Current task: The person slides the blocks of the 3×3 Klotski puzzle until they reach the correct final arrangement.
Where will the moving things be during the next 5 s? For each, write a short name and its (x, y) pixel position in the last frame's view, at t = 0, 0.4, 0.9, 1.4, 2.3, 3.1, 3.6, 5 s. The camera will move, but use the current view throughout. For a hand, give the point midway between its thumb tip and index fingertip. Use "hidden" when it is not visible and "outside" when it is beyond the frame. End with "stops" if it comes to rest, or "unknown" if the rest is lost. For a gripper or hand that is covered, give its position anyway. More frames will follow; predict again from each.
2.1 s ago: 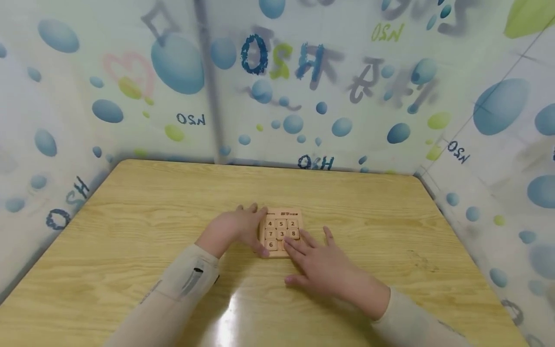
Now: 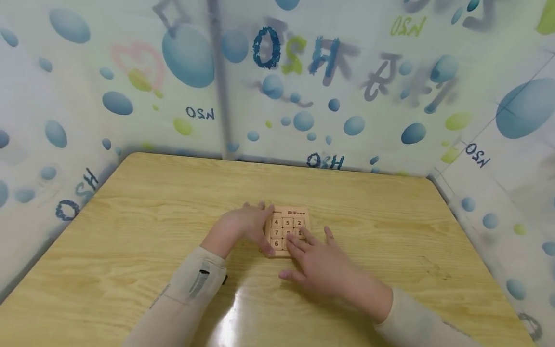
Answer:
wooden tile number 1: (300, 232) (300, 232) (299, 233) (289, 232) (288, 233) hidden hidden (276, 221)
wooden tile number 2: (299, 223) (299, 223) (299, 223) (300, 224) hidden hidden hidden (286, 221)
wooden tile number 3: (290, 244) hidden hidden hidden hidden hidden hidden (302, 243)
wooden tile number 5: (288, 223) (288, 223) (288, 223) (288, 223) (288, 223) hidden hidden (300, 231)
right hand: (279, 256) (284, 254) (283, 254) (284, 241) (283, 242) (270, 239) (263, 237) (289, 240)

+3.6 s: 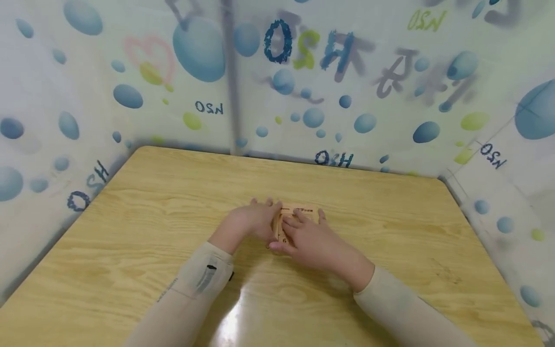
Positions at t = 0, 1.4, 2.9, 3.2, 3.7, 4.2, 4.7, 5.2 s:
wooden tile number 3: hidden (309, 241) hidden hidden (308, 237) (307, 228) (307, 228) (297, 229)
wooden tile number 5: hidden (308, 229) (303, 230) (295, 229) (295, 229) (295, 229) (296, 241) (296, 240)
right hand: (270, 234) (296, 237) (294, 242) (288, 235) (294, 249) (288, 253) (285, 255) (287, 237)

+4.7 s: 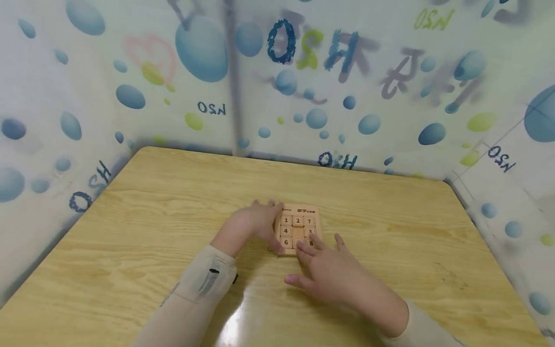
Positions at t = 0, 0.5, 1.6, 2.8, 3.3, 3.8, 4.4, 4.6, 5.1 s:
wooden tile number 2: (298, 221) (298, 221) (298, 221) (298, 221) (298, 221) (298, 221) (298, 220) (287, 220) (286, 220)
wooden tile number 3: (310, 231) (300, 232) (300, 222) stops
right hand: (287, 258) (289, 240) (275, 246) (289, 257) (275, 251) (278, 241) (277, 231) (273, 234) (279, 240)

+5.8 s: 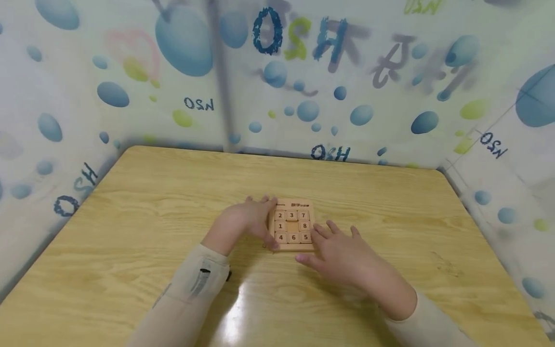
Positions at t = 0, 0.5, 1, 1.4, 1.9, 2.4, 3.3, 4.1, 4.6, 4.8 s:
wooden tile number 2: (280, 215) (280, 215) (280, 215) (280, 215) (280, 215) (280, 215) (280, 215) (280, 215) (289, 215) (292, 215)
wooden tile number 3: (291, 215) (291, 215) (291, 215) (291, 215) (291, 215) (291, 215) (291, 215) (302, 216) stops
wooden tile number 6: (294, 237) (294, 237) (293, 237) (292, 238) (289, 227) stops
right hand: (298, 242) (288, 244) (276, 242) (278, 252) (285, 246) (291, 252) (291, 246) (290, 227) unknown

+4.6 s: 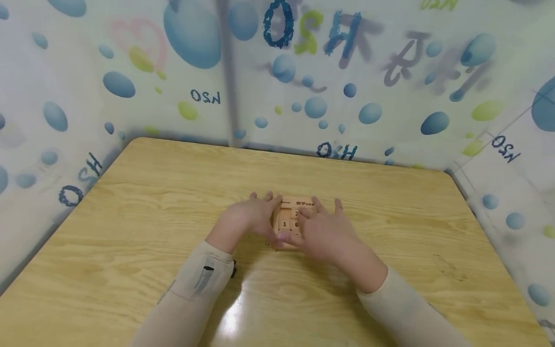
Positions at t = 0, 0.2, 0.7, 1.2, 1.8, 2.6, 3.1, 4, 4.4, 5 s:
wooden tile number 5: (299, 236) (299, 236) (299, 236) (299, 236) (299, 236) (294, 236) (283, 235) stops
wooden tile number 6: (297, 225) (297, 225) (297, 225) (297, 225) (297, 225) (297, 225) (296, 225) (297, 236) (297, 236) (309, 237)
wooden tile number 7: (309, 221) (309, 221) (309, 221) (309, 221) (309, 221) (309, 221) (309, 221) (298, 226) stops
wooden tile number 8: hidden hidden hidden hidden (308, 236) hidden hidden hidden (309, 232) (309, 225)

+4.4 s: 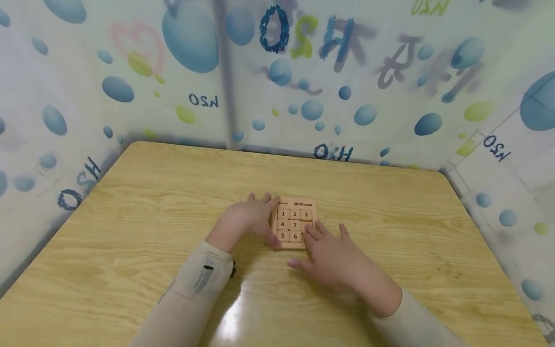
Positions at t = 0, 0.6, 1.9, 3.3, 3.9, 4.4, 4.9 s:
wooden tile number 4: (283, 224) (283, 224) (283, 224) (283, 224) (293, 234) (287, 235) (287, 235)
wooden tile number 5: (283, 235) (283, 235) (283, 235) (283, 235) (283, 235) (291, 222) hidden
wooden tile number 6: (295, 236) (307, 236) hidden hidden hidden hidden hidden
wooden tile number 7: (295, 225) (295, 225) (295, 225) (295, 235) (284, 235) (284, 235) (284, 224)
right hand: (291, 248) (293, 254) (292, 239) (282, 246) (283, 245) (283, 240) (279, 242)

